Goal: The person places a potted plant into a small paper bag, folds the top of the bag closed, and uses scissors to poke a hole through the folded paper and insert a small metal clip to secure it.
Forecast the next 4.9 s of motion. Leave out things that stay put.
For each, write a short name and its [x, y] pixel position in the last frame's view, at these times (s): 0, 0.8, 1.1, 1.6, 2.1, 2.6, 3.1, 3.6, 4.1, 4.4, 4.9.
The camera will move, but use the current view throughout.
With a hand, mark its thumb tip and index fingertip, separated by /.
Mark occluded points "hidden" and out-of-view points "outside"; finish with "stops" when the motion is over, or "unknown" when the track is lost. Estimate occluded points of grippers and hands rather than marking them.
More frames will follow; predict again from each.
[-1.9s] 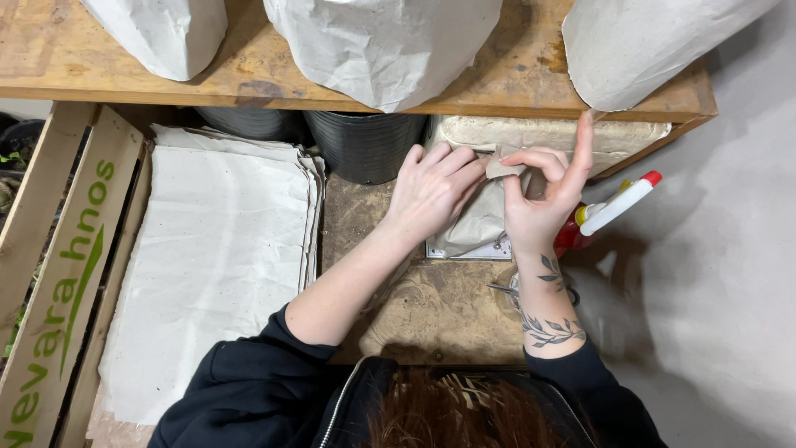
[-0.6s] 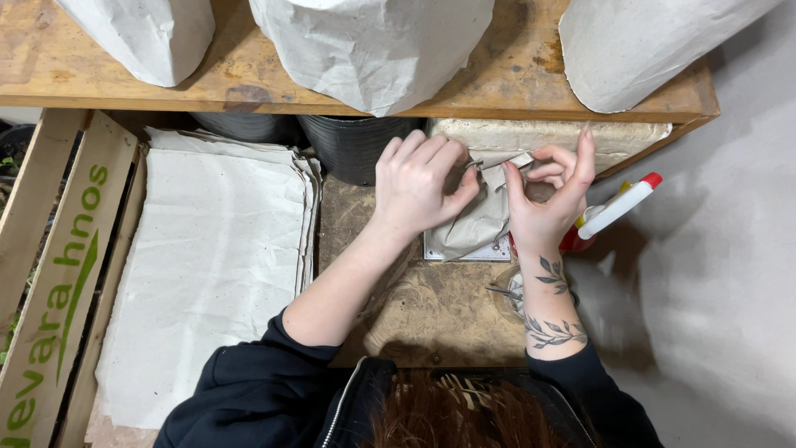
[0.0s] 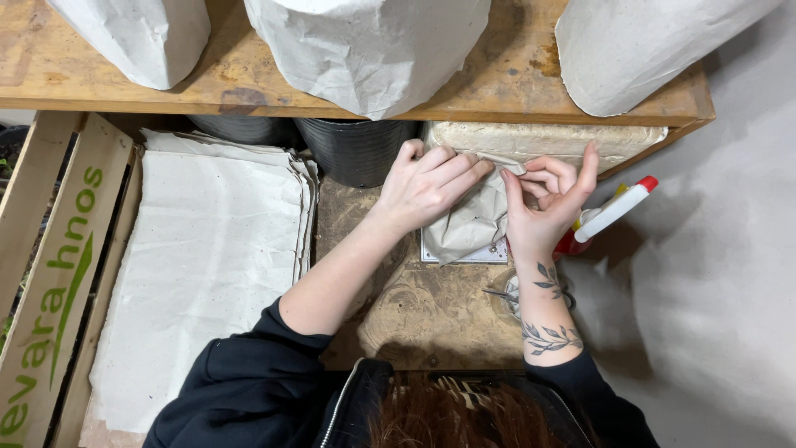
left hand: [479, 173]/[486, 164] [475, 173]/[477, 166] [479, 171]/[484, 168] [484, 175]/[489, 173] [479, 178]/[491, 170] [486, 174]/[487, 171] [486, 178]/[484, 171] [479, 173]/[484, 170] [480, 168]/[488, 166] [482, 168]/[487, 166] [448, 203]/[437, 168]
right hand: [506, 167]/[596, 143] [509, 168]/[591, 137] [509, 168]/[591, 141] [486, 220]/[489, 203] [482, 230]/[486, 197] [480, 233]/[481, 194] [478, 225]/[478, 192] [480, 228]/[479, 199] [484, 256]/[479, 232] [493, 274]/[486, 252] [488, 272]/[525, 224]

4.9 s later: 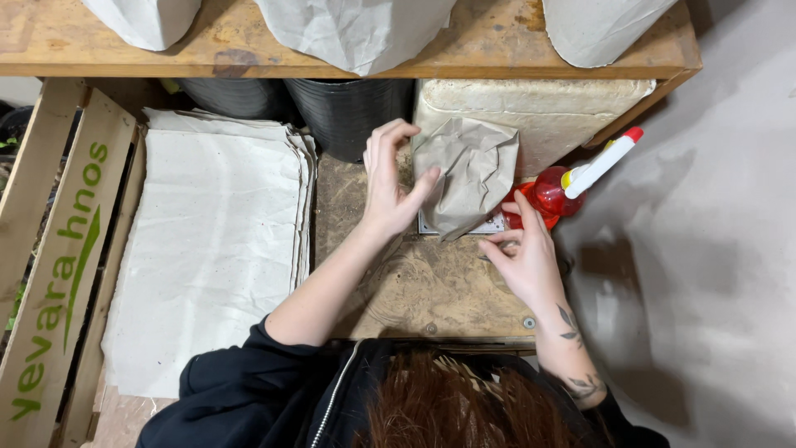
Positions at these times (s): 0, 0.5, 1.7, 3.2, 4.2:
paper-wrapped potted plant: [464, 174] [462, 169] [459, 164] [41, 3] outside
left hand: [439, 170]/[428, 135] [439, 228]/[430, 166] [440, 222]/[430, 181] [142, 185]/[95, 70] outside
right hand: [482, 242]/[519, 195] [457, 225]/[479, 176] [445, 215]/[463, 176] [111, 189]/[170, 58] outside

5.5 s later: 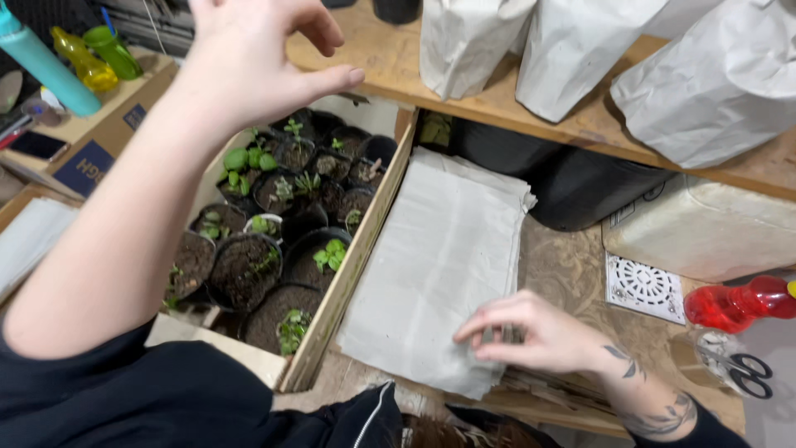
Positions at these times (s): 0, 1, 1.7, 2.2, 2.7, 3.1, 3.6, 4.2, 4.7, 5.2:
sheet of wrapping paper: [435, 268] [435, 268] [435, 268] [444, 265] [445, 266] [451, 271] [520, 334] [481, 276] [490, 285] [489, 289]
left hand: [359, 78]/[332, 55] [416, 392]/[438, 339] [427, 369]/[430, 350] [436, 368]/[421, 363] [422, 352]/[426, 343] [420, 326]/[434, 316] [363, 344]/[373, 335] [354, 296]/[352, 302] [382, 300]/[376, 318] [389, 326]/[372, 344]
right hand: [470, 341]/[452, 324] outside outside outside outside outside [592, 335]/[622, 276] [574, 300]/[575, 300] [583, 278]/[584, 278] [577, 279]/[583, 266]

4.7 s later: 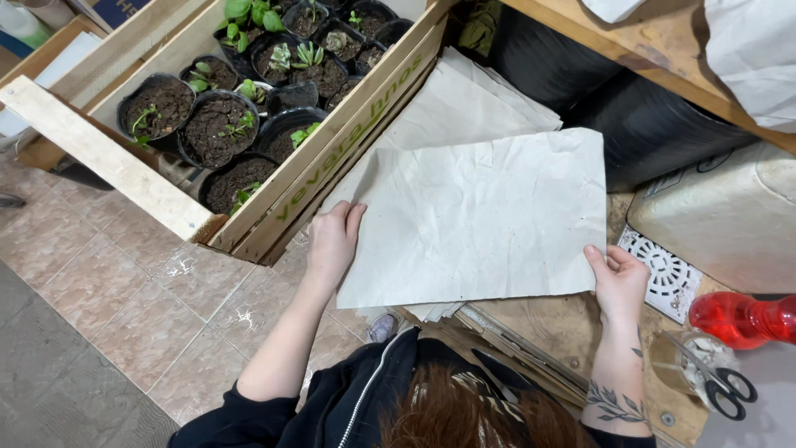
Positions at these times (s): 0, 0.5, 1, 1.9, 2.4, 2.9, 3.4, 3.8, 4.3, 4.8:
sheet of wrapping paper: [475, 220] [466, 221] [448, 190] stops
gray pot with a thin seedling: hidden hidden hidden outside outside outside outside [315, 60] [620, 360] [599, 313]
left hand: [361, 206]/[352, 223] [360, 233]/[343, 247] [327, 318]/[320, 353] [73, 185]/[64, 152] [112, 156]/[120, 129] unknown
right hand: [590, 247]/[592, 248] [580, 244]/[594, 233] [537, 302]/[538, 287] [247, 129]/[250, 110] outside outside outside [298, 104]/[365, 59] [558, 339]/[629, 347] [544, 320]/[599, 302]

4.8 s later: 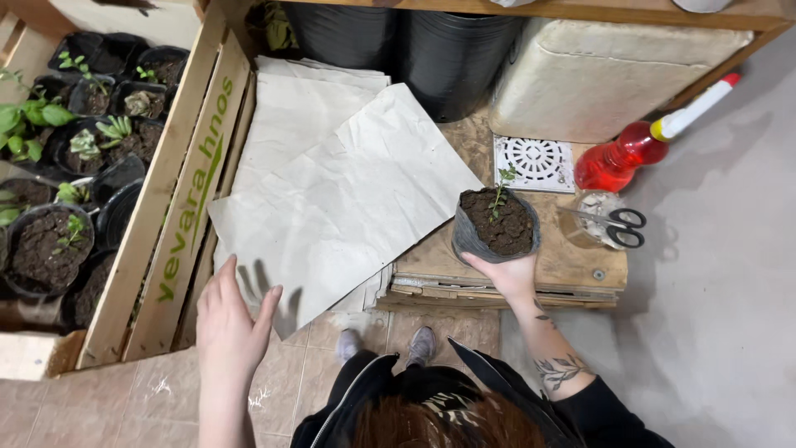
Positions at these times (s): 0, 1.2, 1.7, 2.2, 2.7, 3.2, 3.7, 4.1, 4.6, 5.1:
sheet of wrapping paper: [342, 205] [344, 188] [313, 205] [384, 158] [470, 131] [462, 138] [488, 145] [496, 138] [489, 142] [496, 141]
gray pot with a thin seedling: [496, 228] [486, 210] stops
left hand: [273, 289]/[230, 259] [239, 226]/[242, 208] [201, 227]/[195, 222] [269, 189]/[268, 192] [343, 185]/[348, 179] [366, 221]/[358, 225] [398, 247]/[387, 254] [408, 264]/[397, 268] [445, 285]/[433, 294] [484, 277]/[477, 286]
right hand: [465, 257]/[499, 217] [479, 168]/[491, 134] [438, 187]/[441, 163] [489, 177]/[487, 170] [540, 195]/[540, 189] [529, 239]/[533, 236] [535, 253]/[543, 244] [543, 259]/[555, 251] [544, 270]/[558, 262] [533, 278]/[546, 273]

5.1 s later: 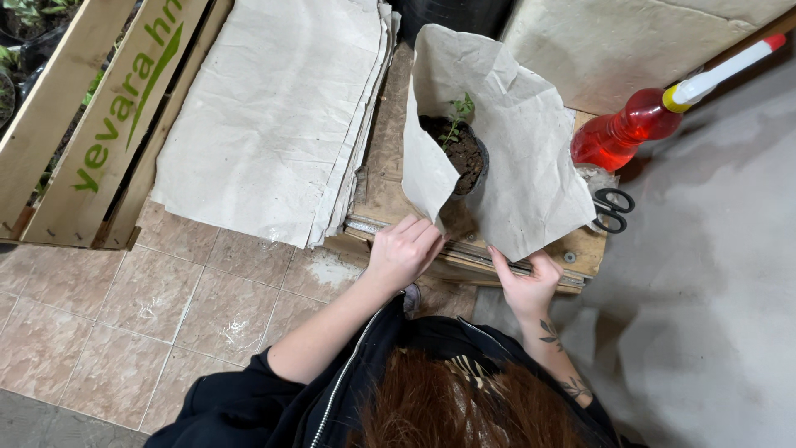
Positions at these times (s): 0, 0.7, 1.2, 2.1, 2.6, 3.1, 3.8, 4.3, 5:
sheet of wrapping paper: [488, 90] [504, 104] [496, 92] [458, 80] [471, 84] [484, 89] stops
gray pot with a thin seedling: [458, 157] [458, 157] [458, 157] [458, 157] [458, 157] [458, 157] [458, 157] [458, 157] [458, 128]
left hand: [440, 234]/[432, 242] [456, 210]/[442, 223] [414, 243]/[406, 250] [371, 224]/[362, 234] [426, 248]/[418, 253] [460, 216]/[451, 225] [446, 217]/[451, 217] [462, 223]/[434, 233] [470, 203]/[398, 125]
right hand: [496, 248]/[511, 244] [511, 246]/[522, 248] [514, 243]/[526, 240] [498, 242]/[510, 261] [482, 243]/[495, 268] [482, 247]/[498, 261] [479, 247]/[494, 259] [487, 244]/[504, 254] [488, 243]/[498, 250]

